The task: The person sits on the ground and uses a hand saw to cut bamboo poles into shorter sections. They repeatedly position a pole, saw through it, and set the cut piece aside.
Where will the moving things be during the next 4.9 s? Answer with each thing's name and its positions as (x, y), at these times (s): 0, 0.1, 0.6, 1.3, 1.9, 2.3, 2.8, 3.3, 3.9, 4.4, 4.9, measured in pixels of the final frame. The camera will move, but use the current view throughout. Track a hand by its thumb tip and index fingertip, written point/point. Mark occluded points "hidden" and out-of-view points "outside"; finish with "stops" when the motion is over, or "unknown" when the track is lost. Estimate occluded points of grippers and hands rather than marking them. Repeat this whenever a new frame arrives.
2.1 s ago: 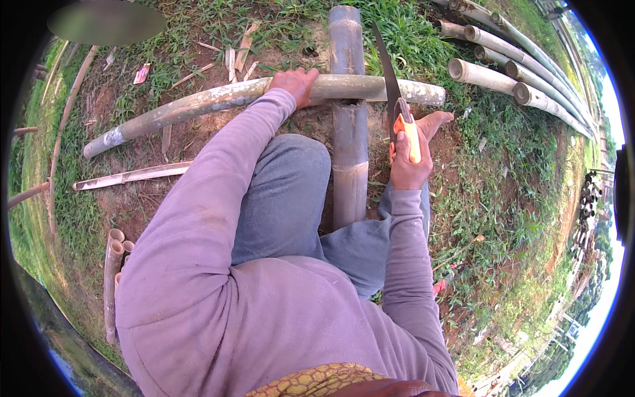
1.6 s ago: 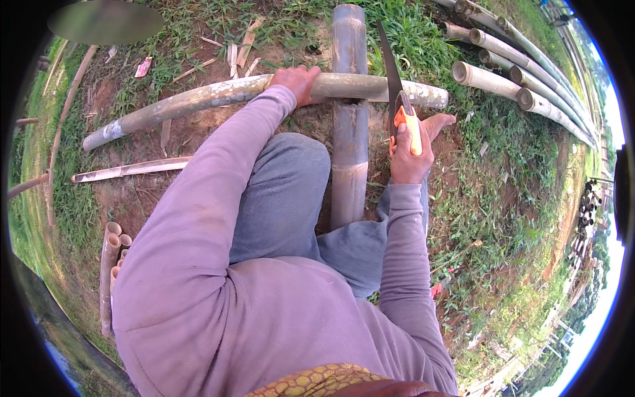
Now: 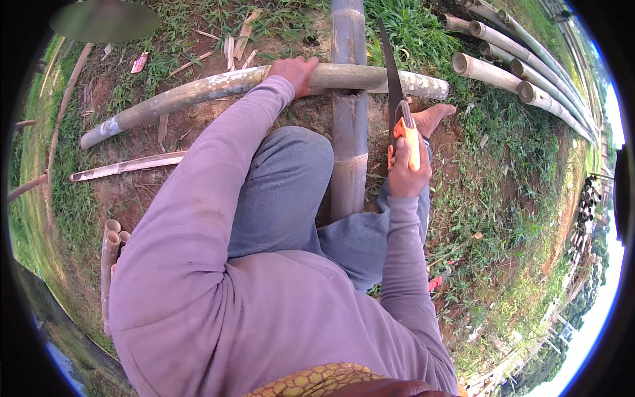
hand saw with orange handle: (396, 100) (397, 160) (395, 80) (403, 77) (400, 98) (402, 76) (403, 82) (400, 89) (403, 79) stops
right hand: (403, 149)/(412, 139) (397, 216)/(410, 199) (394, 127)/(404, 123) (413, 108)/(413, 111) (406, 139)/(409, 142) (409, 105)/(410, 110) (409, 116)/(410, 120) (404, 127)/(405, 131) (408, 108)/(409, 113) (403, 111)/(405, 117) (407, 114)/(410, 119)

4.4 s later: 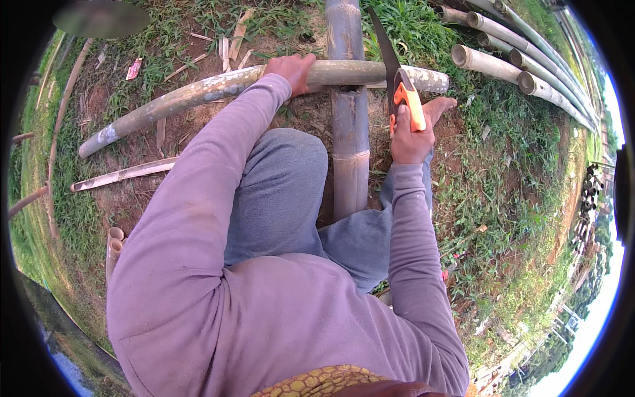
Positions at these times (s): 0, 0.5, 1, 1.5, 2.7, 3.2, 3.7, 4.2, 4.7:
hand saw with orange handle: (395, 73) (397, 75) (397, 75) (393, 91) (393, 79) (393, 75) stops
right hand: (400, 106)/(403, 111) (405, 108)/(407, 113) (401, 110)/(403, 114) (397, 133)/(401, 135) (399, 113)/(401, 119) (399, 110)/(402, 115) (400, 103)/(403, 108) (401, 105)/(404, 110) (401, 97)/(404, 103)

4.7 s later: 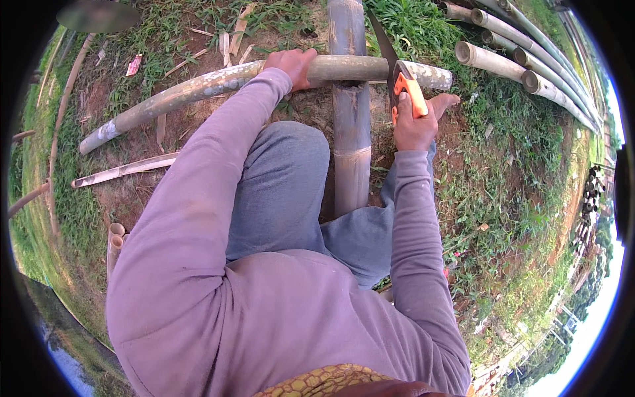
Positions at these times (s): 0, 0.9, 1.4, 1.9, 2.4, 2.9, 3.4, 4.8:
hand saw with orange handle: (394, 67) (393, 117) (394, 126) (393, 137) (394, 141) (387, 76) (393, 113) (394, 68)
right hand: (403, 94)/(405, 101) (399, 170)/(402, 168) (399, 181)/(402, 180) (397, 194)/(401, 192) (396, 195)/(400, 196) (389, 108)/(394, 111) (400, 163)/(404, 164) (399, 94)/(401, 100)

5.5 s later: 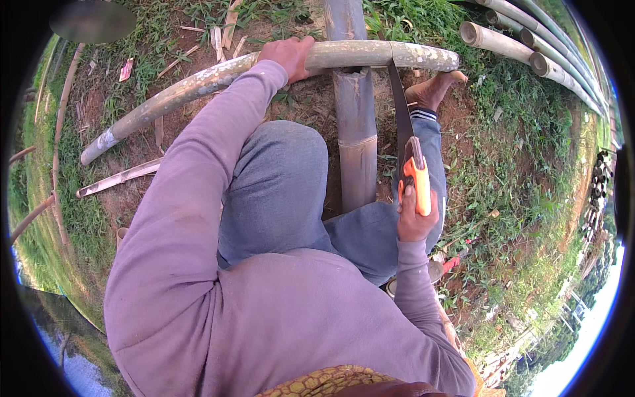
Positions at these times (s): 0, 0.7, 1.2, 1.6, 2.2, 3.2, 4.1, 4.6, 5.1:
hand saw with orange handle: (404, 128) (403, 97) (405, 77) (418, 155) (411, 76) (410, 107) (474, 167) stops
long mottled bamboo pole: (228, 72) (231, 72) (228, 69) (234, 68) (231, 68) (224, 74) (235, 67) (250, 60) (277, 41)
short mottled bamboo offcut: hidden hidden hidden hidden hidden hidden (407, 85) (409, 85) (481, 165)
left hand: (307, 70)/(304, 46) (308, 71)/(308, 47) (318, 69)/(322, 40) (321, 71)/(322, 46) (320, 70)/(322, 43) (315, 65)/(319, 43) (315, 73)/(319, 45) (313, 74)/(318, 44) (293, 54)/(302, 14)
right hand: (406, 189)/(410, 185) (403, 143)/(409, 145) (403, 119)/(407, 122) (412, 216)/(416, 215) (410, 116)/(415, 118) (409, 155)/(416, 155) (441, 202)/(454, 197) (376, 79)/(394, 102) (484, 162)/(474, 149)

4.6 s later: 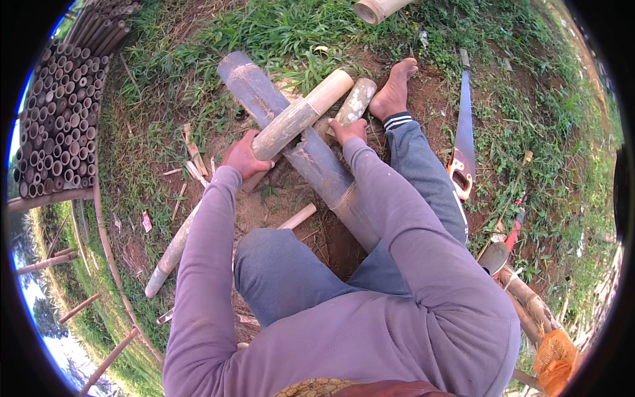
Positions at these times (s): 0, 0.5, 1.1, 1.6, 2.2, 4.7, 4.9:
long mottled bamboo pole: (221, 184) (232, 152) (211, 188) (211, 188) (195, 274) hidden hidden
short mottled bamboo offcut: (354, 104) (462, 131) hidden hidden hidden hidden hidden
left hand: (269, 164)/(257, 135) (249, 155)/(229, 119) (217, 254)/(206, 248) (196, 233)/(206, 230) (182, 289)/(194, 288) unknown
right hand: (327, 121)/(360, 125) (466, 122)/(446, 118) (471, 147)/(468, 140) (339, 90)/(351, 75) (281, 102)/(295, 90) unknown

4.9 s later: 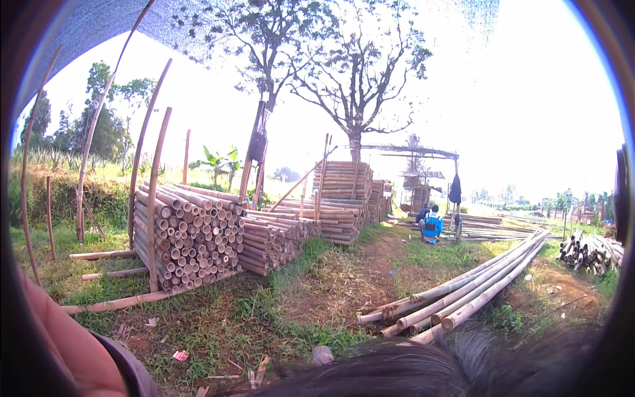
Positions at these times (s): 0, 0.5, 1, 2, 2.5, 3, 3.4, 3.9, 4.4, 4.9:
left hand: (196, 350)/(175, 306) (228, 357)/(212, 321) outside/(153, 362) outside/(299, 392) outside outside stops
right hand: (316, 324)/(320, 305) (380, 350)/(389, 323) unknown

